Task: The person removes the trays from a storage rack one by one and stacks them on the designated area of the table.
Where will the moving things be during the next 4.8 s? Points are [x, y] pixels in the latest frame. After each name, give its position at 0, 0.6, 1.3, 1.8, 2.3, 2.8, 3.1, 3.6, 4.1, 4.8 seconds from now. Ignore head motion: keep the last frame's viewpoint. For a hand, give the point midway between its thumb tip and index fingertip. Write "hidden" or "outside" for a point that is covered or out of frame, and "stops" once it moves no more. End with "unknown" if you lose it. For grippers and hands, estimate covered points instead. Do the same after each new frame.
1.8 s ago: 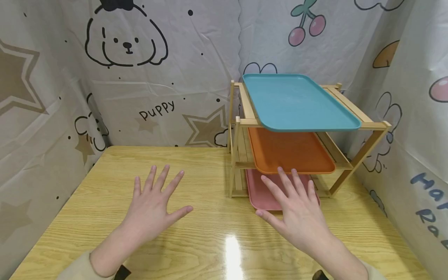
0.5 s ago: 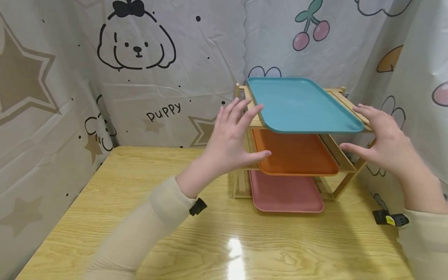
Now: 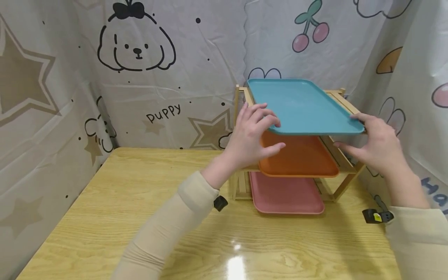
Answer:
teal tray: [300, 105] [288, 110] [269, 112] [265, 112] [262, 111] [243, 104] [241, 103] [238, 104] [217, 101] [189, 102]
left hand: [279, 136] [252, 131] [214, 127] [224, 130] [226, 126] [197, 115] [204, 114] [196, 119] [164, 110] [133, 108]

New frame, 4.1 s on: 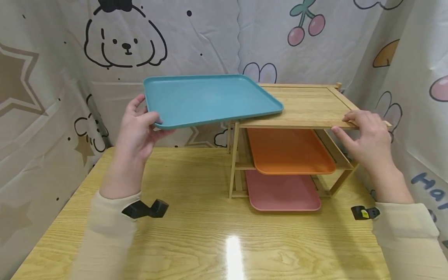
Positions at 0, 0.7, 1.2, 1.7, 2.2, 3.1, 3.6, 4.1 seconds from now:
teal tray: [210, 99] [181, 100] [159, 115] [161, 140] [173, 158] [176, 166] [175, 168] [173, 169]
left hand: [154, 109] [122, 107] [103, 119] [114, 145] [129, 160] [135, 168] [133, 171] [136, 165]

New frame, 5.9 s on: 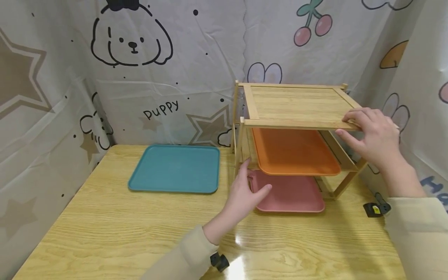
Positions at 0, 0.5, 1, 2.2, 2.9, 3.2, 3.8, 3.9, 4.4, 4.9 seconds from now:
orange tray: [294, 150] [294, 150] [294, 151] [290, 165] [286, 172] [286, 172] [285, 176] [285, 180] [282, 187] [281, 191]
left hand: [259, 169] [265, 162] [264, 160] [253, 180] [243, 186] [258, 193] [260, 196] [258, 198] [238, 198] [226, 194]

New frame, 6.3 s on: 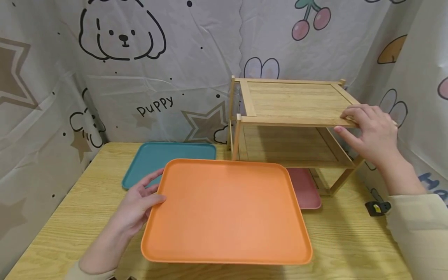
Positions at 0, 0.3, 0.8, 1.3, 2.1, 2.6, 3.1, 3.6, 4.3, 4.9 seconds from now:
orange tray: [227, 208] [209, 209] [179, 208] [161, 193] [165, 163] [170, 167] [167, 164] [172, 165] stops
left hand: [167, 181] [155, 180] [129, 181] [110, 175] [124, 152] [133, 154] [130, 160] [130, 163] [132, 163] [152, 155]

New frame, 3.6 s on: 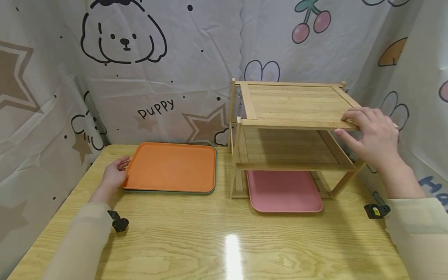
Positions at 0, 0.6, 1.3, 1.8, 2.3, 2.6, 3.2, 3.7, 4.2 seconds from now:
left hand: [130, 165] [133, 165] [152, 157] [173, 163] [215, 186] [234, 199] [253, 202] [257, 196] [254, 197]

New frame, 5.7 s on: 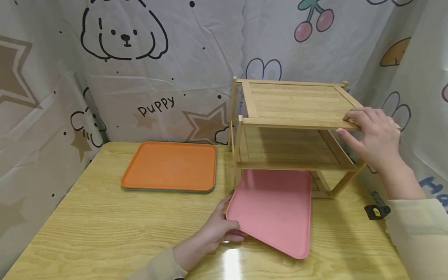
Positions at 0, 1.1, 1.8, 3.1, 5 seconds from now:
pink tray: [274, 205] [271, 207] [267, 218] [212, 226] hidden
left hand: [235, 209] [236, 209] [216, 205] [158, 196] unknown

